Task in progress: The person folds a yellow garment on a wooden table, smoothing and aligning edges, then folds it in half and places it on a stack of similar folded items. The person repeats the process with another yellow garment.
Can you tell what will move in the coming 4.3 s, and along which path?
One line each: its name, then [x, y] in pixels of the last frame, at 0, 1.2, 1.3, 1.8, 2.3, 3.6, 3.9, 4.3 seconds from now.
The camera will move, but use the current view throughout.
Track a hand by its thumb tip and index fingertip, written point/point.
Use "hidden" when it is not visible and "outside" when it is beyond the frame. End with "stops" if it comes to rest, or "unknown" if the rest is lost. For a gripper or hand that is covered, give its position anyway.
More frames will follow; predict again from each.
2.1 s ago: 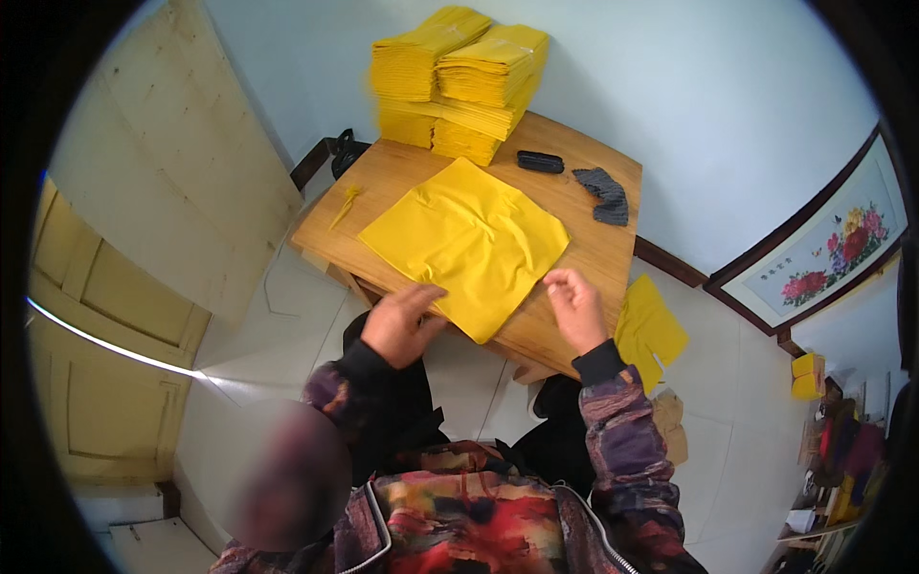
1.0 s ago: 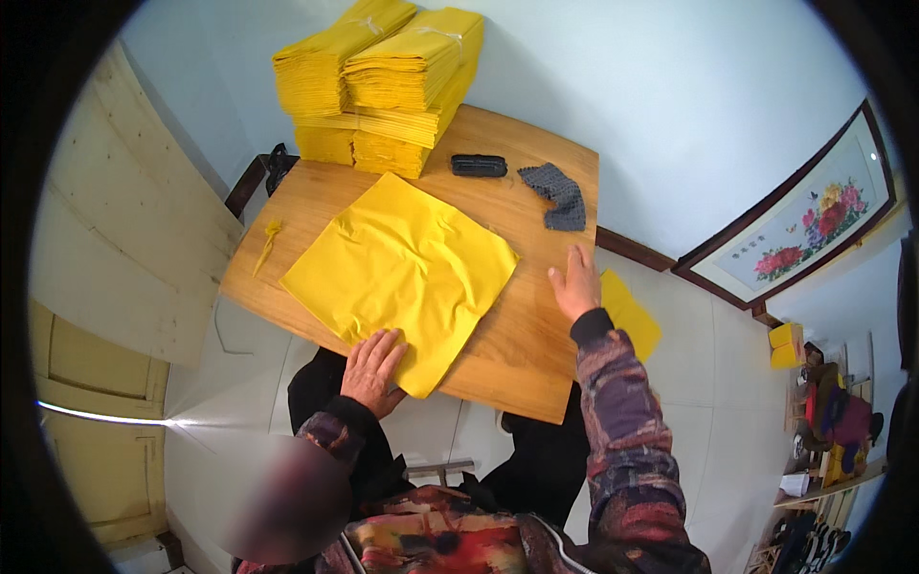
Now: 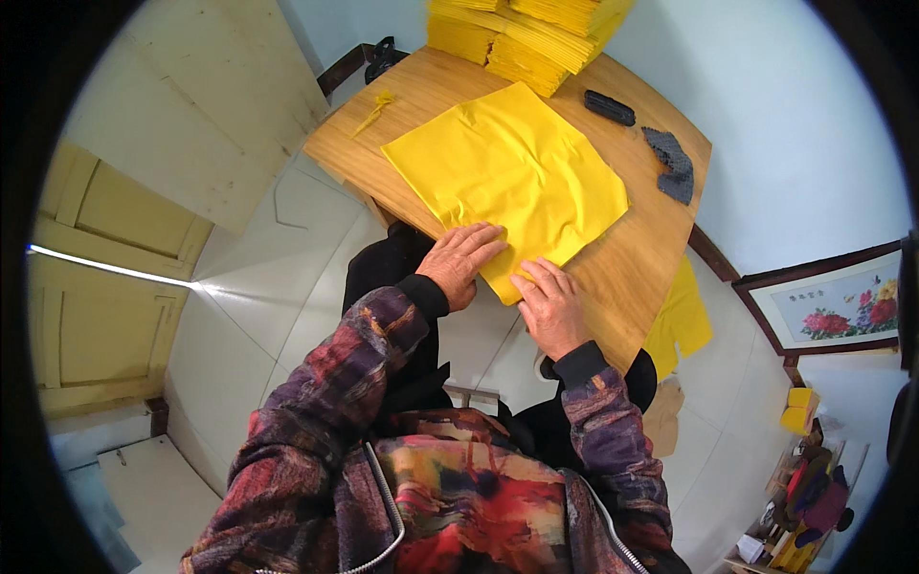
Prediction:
left hand: [467, 276]/[503, 244] [496, 255]/[494, 248] [495, 252]/[492, 246] [491, 252]/[489, 245] [493, 252]/[492, 249] [488, 240]/[480, 245] [483, 241]/[468, 244] [477, 249]/[473, 247]
right hand: [522, 304]/[517, 279] [536, 279]/[545, 262] [530, 294]/[534, 274] [525, 288]/[529, 282] [527, 276]/[535, 279] [525, 288]/[527, 282] [617, 218]/[625, 211] [650, 194]/[666, 189]

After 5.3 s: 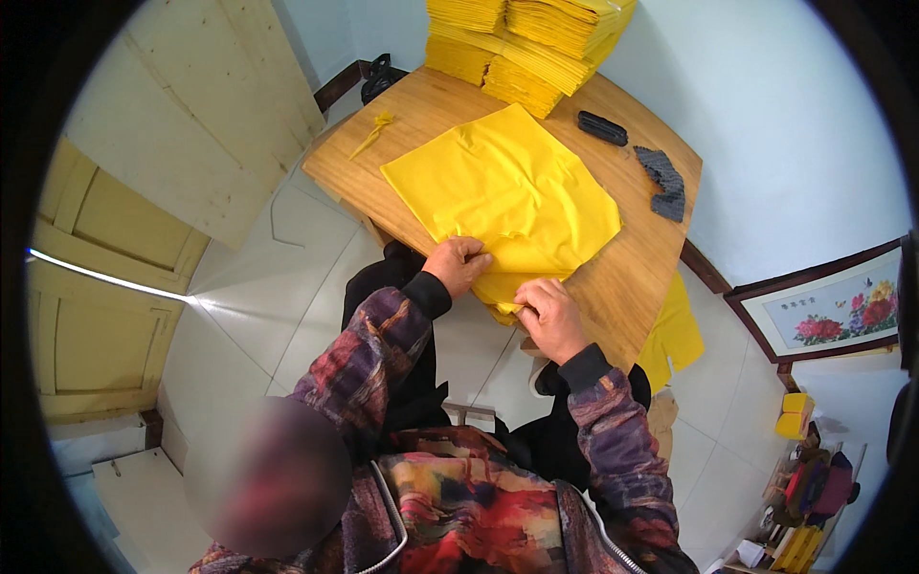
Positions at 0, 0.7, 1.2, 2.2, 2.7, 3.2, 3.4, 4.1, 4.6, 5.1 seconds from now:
right hand: [520, 309]/[522, 303] [527, 284]/[533, 291] [541, 283]/[544, 276] [522, 308]/[528, 303] [526, 281]/[533, 284] [543, 271]/[547, 271] [521, 324]/[517, 301] [522, 310]/[528, 304] [525, 301]/[530, 299] [532, 271]/[537, 273]

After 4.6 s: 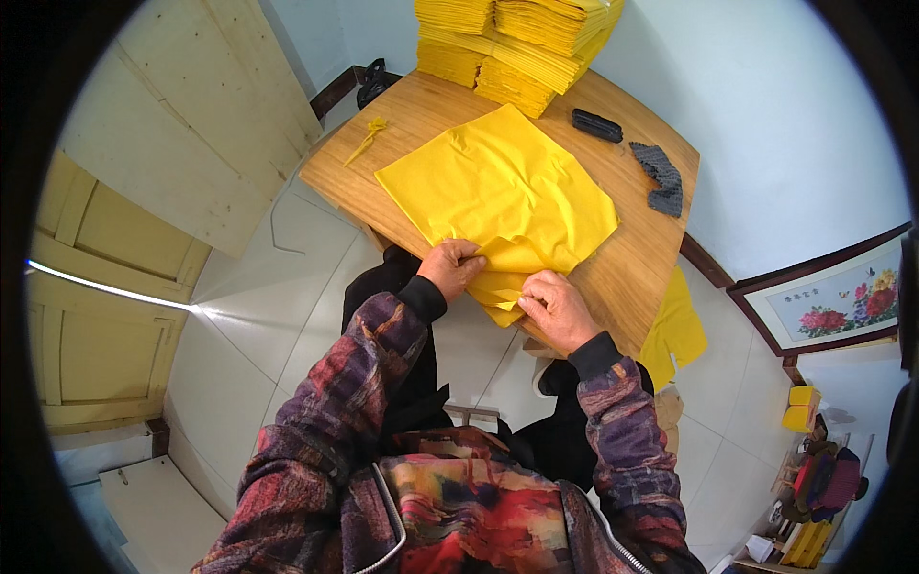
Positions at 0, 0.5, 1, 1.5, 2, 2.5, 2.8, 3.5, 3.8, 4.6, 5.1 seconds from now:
right hand: [523, 302]/[528, 300] [529, 271]/[534, 273] [523, 315]/[523, 296] [519, 323]/[512, 310] [518, 315]/[522, 309] [520, 309]/[523, 307] [522, 310]/[523, 307] [624, 233]/[644, 216] [641, 211]/[663, 205] [517, 321]/[511, 306] [519, 309]/[521, 305]

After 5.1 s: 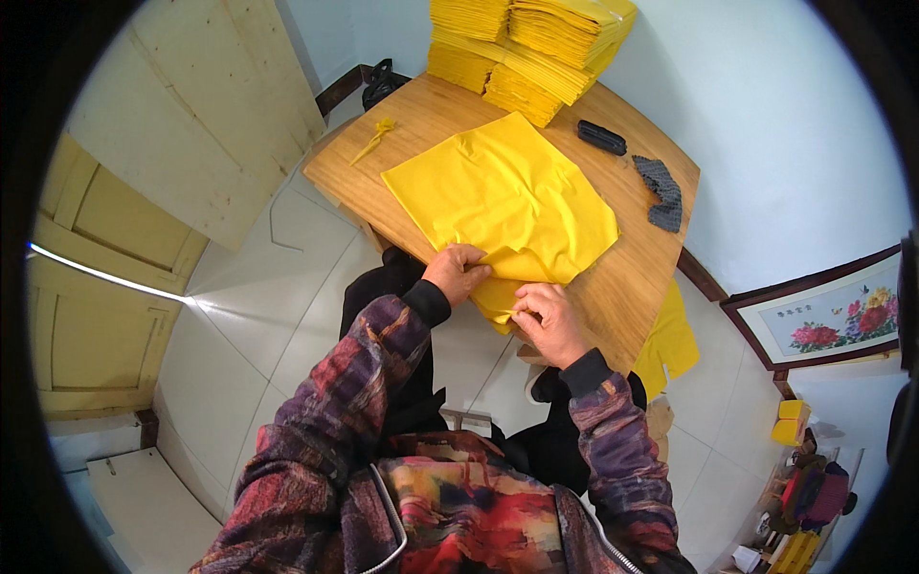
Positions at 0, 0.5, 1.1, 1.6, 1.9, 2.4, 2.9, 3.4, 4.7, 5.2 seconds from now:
right hand: [519, 316]/[521, 312] [527, 266]/[530, 266] [518, 334]/[515, 307] [520, 319]/[525, 311] [523, 314]/[528, 310] [530, 273]/[537, 276] [532, 309]/[536, 292] [520, 325]/[519, 311] [514, 332]/[515, 314] [511, 330]/[514, 318]

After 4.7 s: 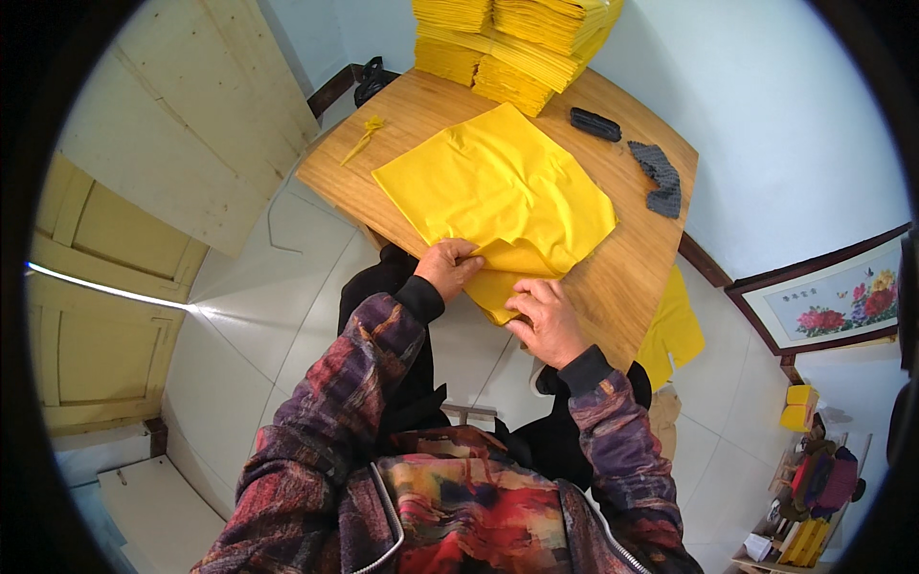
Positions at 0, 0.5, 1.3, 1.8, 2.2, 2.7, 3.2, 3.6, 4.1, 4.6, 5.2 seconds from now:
right hand: [512, 326]/[512, 307] [510, 323]/[512, 311] [509, 309]/[517, 308] [514, 300]/[517, 297] [515, 289]/[519, 285] [525, 255]/[530, 250] [514, 316]/[513, 308] [517, 316]/[518, 306] [637, 225]/[657, 211] [652, 216]/[665, 210] [511, 314]/[510, 305]

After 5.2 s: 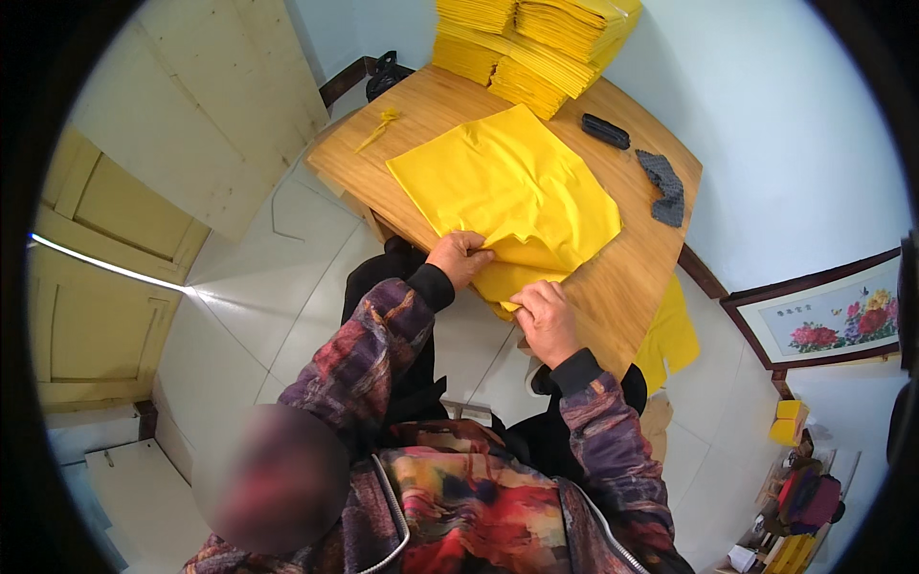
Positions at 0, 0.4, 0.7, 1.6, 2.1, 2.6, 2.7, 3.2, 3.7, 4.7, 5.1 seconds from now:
right hand: [516, 310]/[516, 301] [519, 302]/[523, 299] [525, 286]/[530, 288] [522, 321]/[519, 298] [523, 308]/[524, 302] [525, 302]/[531, 299] [525, 299]/[531, 296] [531, 251]/[537, 252] [523, 322]/[523, 296] [526, 308]/[529, 303] [526, 304]/[528, 301]

